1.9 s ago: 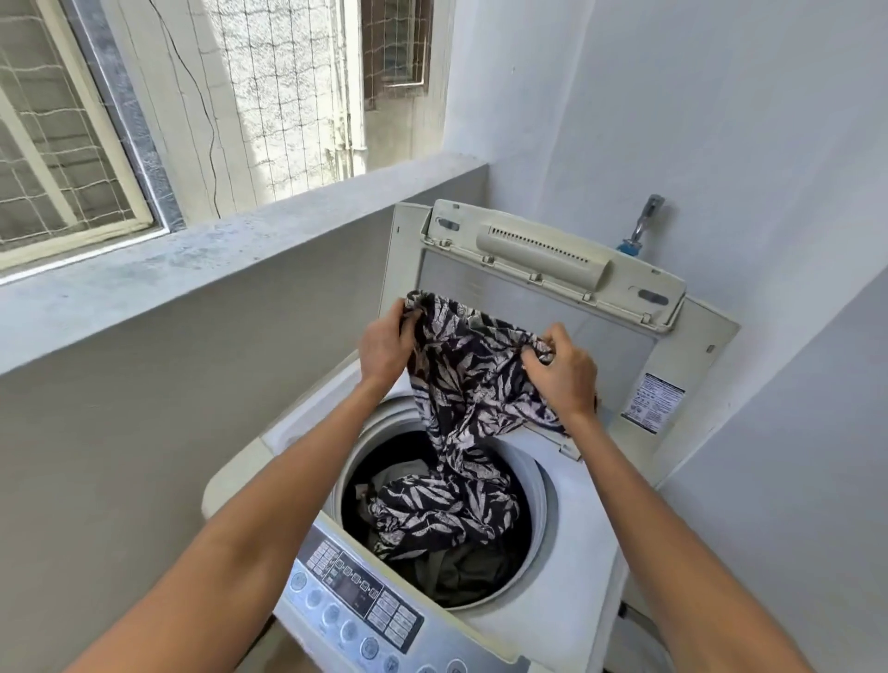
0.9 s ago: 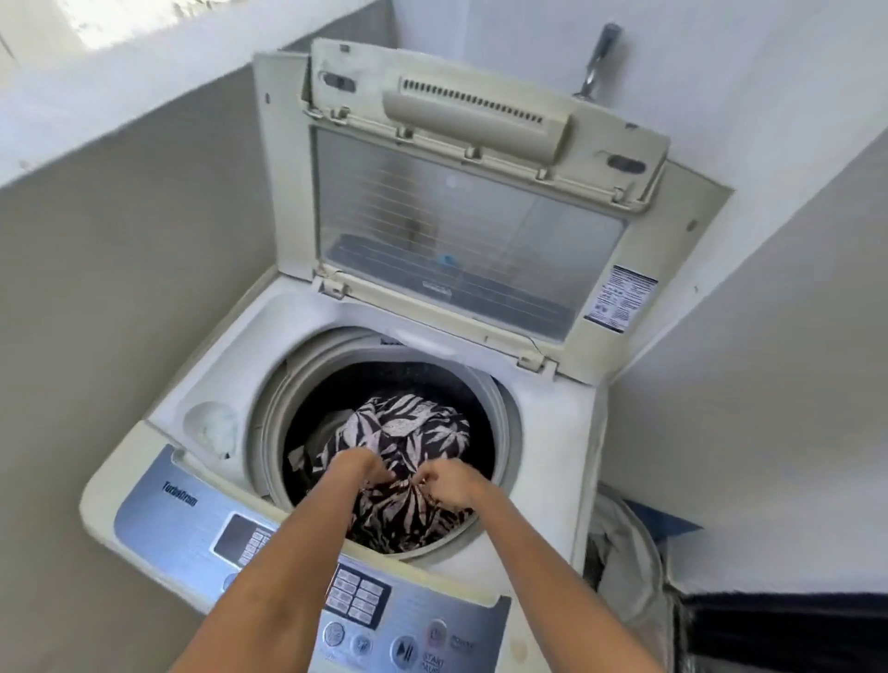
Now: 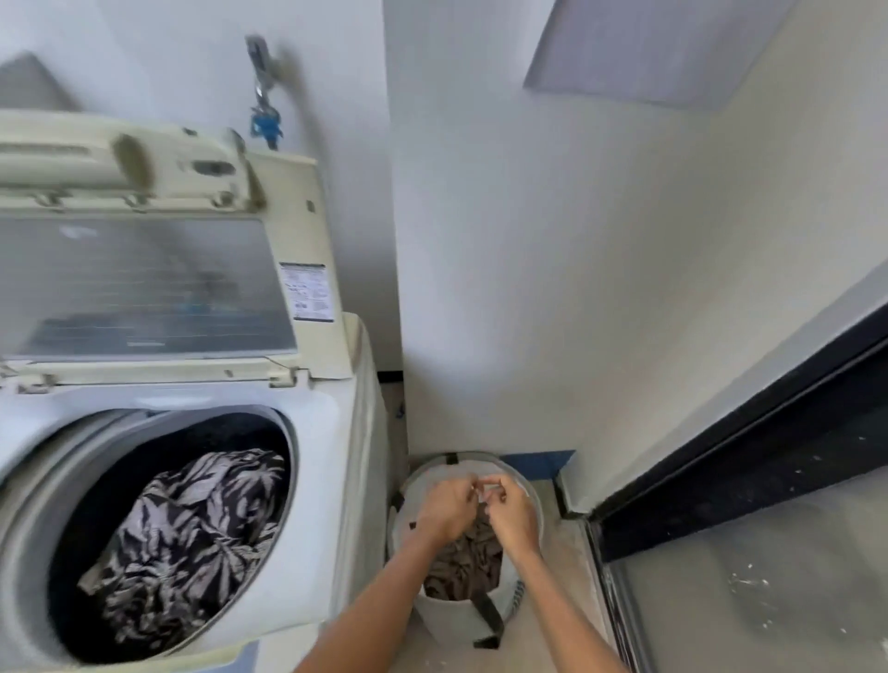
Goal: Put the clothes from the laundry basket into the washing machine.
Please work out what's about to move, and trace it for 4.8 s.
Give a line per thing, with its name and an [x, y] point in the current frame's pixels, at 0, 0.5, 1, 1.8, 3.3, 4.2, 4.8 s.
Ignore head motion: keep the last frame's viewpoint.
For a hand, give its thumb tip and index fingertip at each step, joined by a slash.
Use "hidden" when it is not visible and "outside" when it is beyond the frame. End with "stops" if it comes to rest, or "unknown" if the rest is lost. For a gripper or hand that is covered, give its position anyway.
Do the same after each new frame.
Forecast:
large plain brown sheet: [463, 563] [460, 551] [461, 552] [470, 530] [459, 465] [502, 305] [464, 429]
left hand: [474, 486]/[476, 488] [443, 543]/[445, 538] [442, 539]/[435, 528] [434, 488]/[443, 492] [450, 312]/[451, 323] [389, 180]/[394, 198] [508, 236]/[479, 180]
right hand: [489, 495]/[474, 486] [462, 539]/[471, 525] [475, 523]/[477, 532] [492, 480]/[494, 457] [462, 446]/[517, 382] outside [521, 175]/[497, 166]

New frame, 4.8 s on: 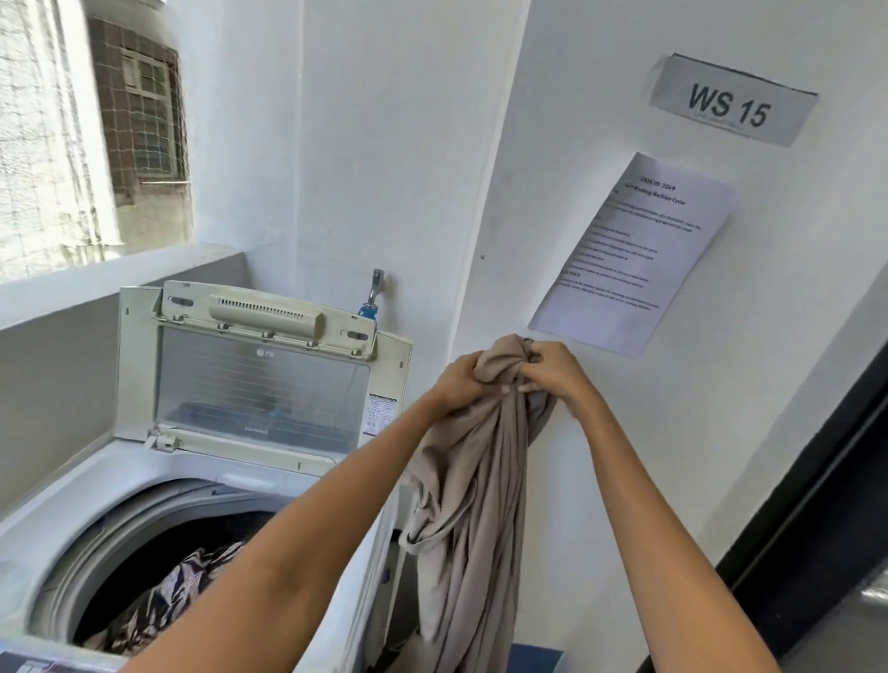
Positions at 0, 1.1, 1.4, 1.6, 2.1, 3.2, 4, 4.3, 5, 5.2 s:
large plain brown sheet: [475, 500] [499, 345] [390, 336] [331, 401] [295, 490] [339, 423] [268, 482] [281, 486] [285, 446] [282, 478]
left hand: [512, 395]/[500, 367] [381, 188]/[356, 211] [273, 118]/[256, 128] [240, 246]/[217, 266] [222, 388]/[187, 376] [230, 271]/[232, 283] [272, 309]/[271, 317] [267, 298]/[279, 302] [222, 290]/[230, 272] [287, 289]/[293, 281]
right hand: [521, 368]/[510, 362] [608, 202]/[599, 223] [503, 237]/[506, 261] [440, 277]/[441, 303] [333, 340]/[350, 357] [457, 242]/[447, 243] [300, 307]/[303, 297] [353, 402]/[371, 416] [341, 233]/[339, 232] [323, 301]/[322, 300]

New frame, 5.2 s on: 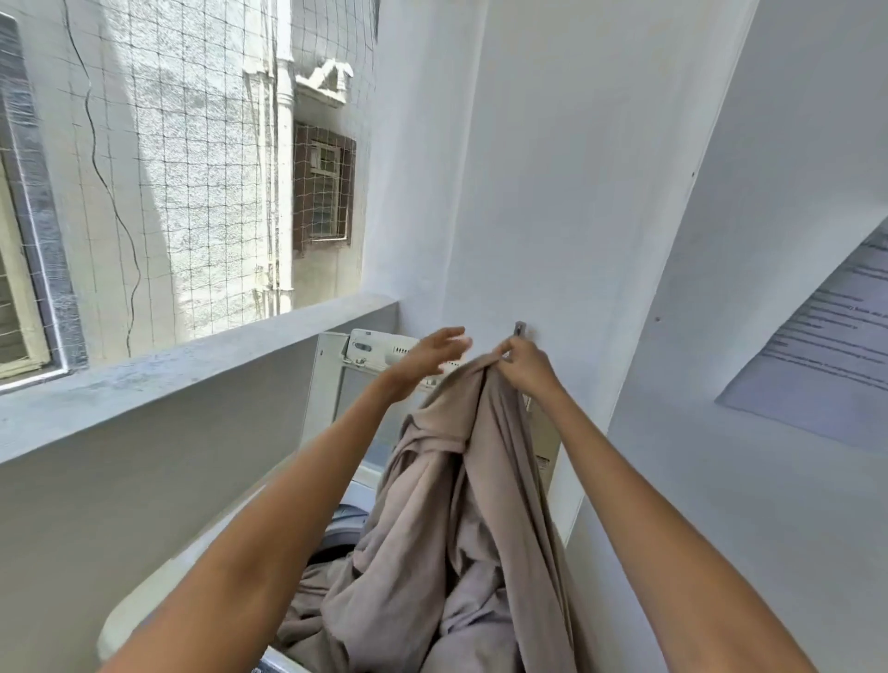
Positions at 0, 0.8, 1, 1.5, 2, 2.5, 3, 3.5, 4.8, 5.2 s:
large plain brown sheet: [451, 527] [470, 519] [476, 475] [456, 498] [451, 513] [460, 459] [447, 513] [439, 510] [423, 506] [415, 494]
left hand: [471, 347]/[471, 338] [421, 335]/[425, 339] [401, 286]/[404, 294] [444, 310]/[434, 325] [408, 304]/[419, 304] [393, 340]/[395, 343] [437, 340]/[432, 335] [407, 322]/[403, 323] [408, 330]/[397, 343] [426, 352]/[413, 314]
right hand: [497, 358]/[494, 356] [545, 344]/[536, 355] [516, 242]/[510, 254] [465, 287]/[470, 282] [502, 429]/[509, 440] [485, 222]/[473, 229] [447, 312]/[449, 320] [483, 389]/[484, 391] [467, 424]/[482, 438] [461, 291]/[444, 287]

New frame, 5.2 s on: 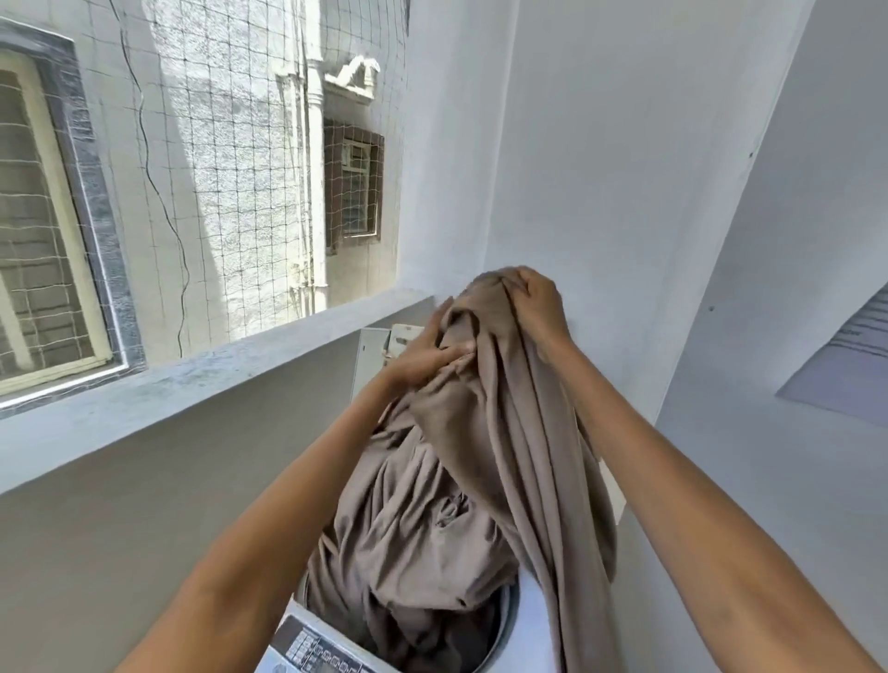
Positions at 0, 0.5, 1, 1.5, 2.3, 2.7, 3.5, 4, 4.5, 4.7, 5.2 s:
large plain brown sheet: [465, 486] [447, 469] [448, 465] [439, 472] [445, 535] [436, 546] [446, 491] [437, 490] [417, 468] [419, 486] [440, 463]
left hand: [472, 346]/[457, 309] [429, 270]/[435, 281] [424, 339]/[412, 347] [402, 392]/[395, 389] [447, 394]/[439, 375] [396, 390]/[398, 386] [415, 343]/[412, 345] [406, 323]/[400, 323] [437, 317]/[409, 294] [412, 325]/[400, 318] [446, 293]/[441, 291]
right hand: [507, 285]/[490, 282] [482, 448]/[510, 402] [499, 283]/[494, 265] [505, 253]/[508, 234] [450, 381]/[446, 366] [448, 503]/[471, 468] [411, 284]/[422, 261] [486, 421]/[474, 417] [455, 303]/[450, 277] [454, 348]/[475, 333] [471, 446]/[456, 451]

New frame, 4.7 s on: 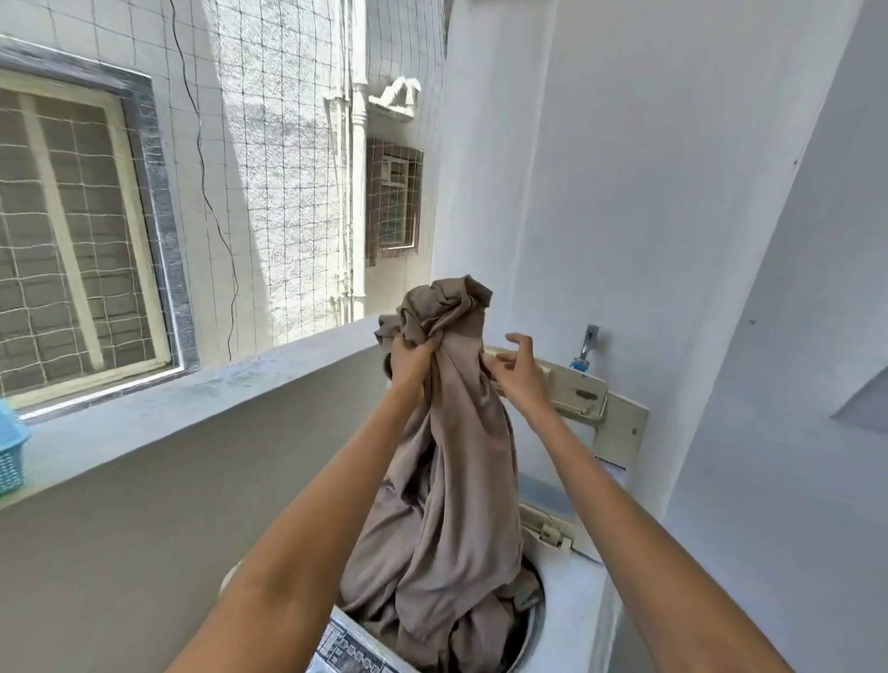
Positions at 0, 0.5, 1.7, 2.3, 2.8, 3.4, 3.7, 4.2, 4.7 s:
large plain brown sheet: [444, 493] [465, 473] [449, 540] [460, 502] [462, 547] [454, 572] [425, 591] [449, 629] [437, 647]
left hand: [440, 335]/[429, 329] [474, 305]/[469, 303] [469, 382]/[468, 386] [410, 525]/[410, 537] [405, 565]/[399, 553] [402, 514]/[354, 511] [394, 514]/[352, 505] [445, 604]/[416, 569] [415, 588]/[391, 572]
right hand: [481, 358]/[502, 344] [496, 456]/[482, 461] [456, 447]/[467, 425] [501, 369]/[510, 356] [487, 470]/[482, 449] [520, 554]/[528, 491] [419, 593]/[420, 580] [497, 628]/[495, 628] [415, 669]/[427, 596]

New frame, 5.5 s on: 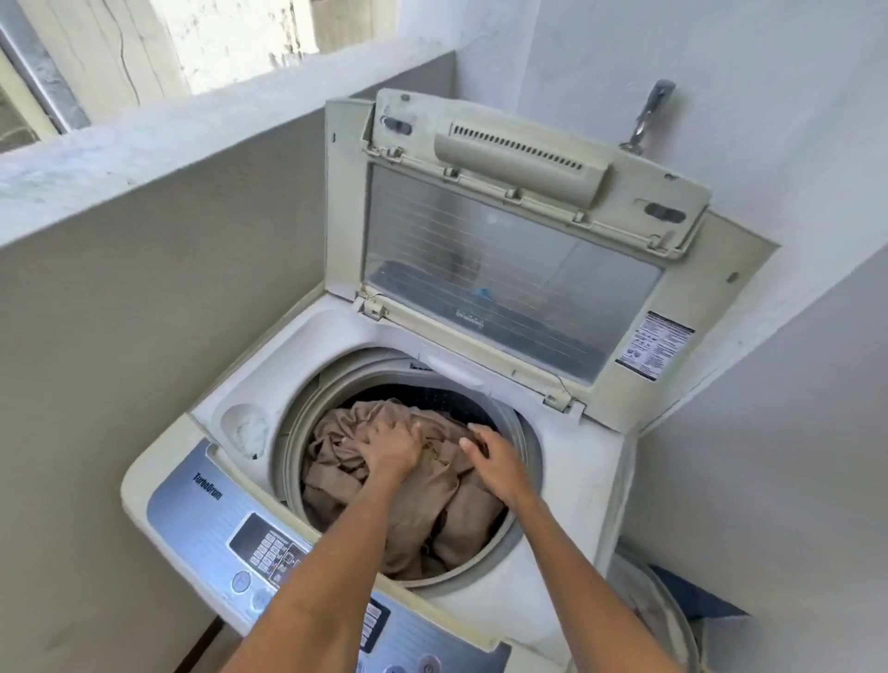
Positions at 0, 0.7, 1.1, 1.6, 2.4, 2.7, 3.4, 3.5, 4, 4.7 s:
large plain brown sheet: [413, 486] [379, 454] stops
cream and brown patterned cloth: hidden [583, 640] [583, 640] [565, 637] [699, 641] [763, 635] [824, 638] [808, 619] [788, 668] outside
left hand: [417, 423]/[401, 423] [728, 580]/[725, 564] [588, 630]/[583, 622] [557, 623]/[556, 614] [660, 608]/[657, 601] [699, 533]/[701, 532] outside outside outside [811, 479]/[790, 494]
right hand: [460, 440]/[465, 426] [742, 593]/[730, 584] [620, 664]/[613, 658] [571, 651]/[576, 653] [760, 592]/[778, 615] outside outside outside [858, 562]/[876, 573] outside

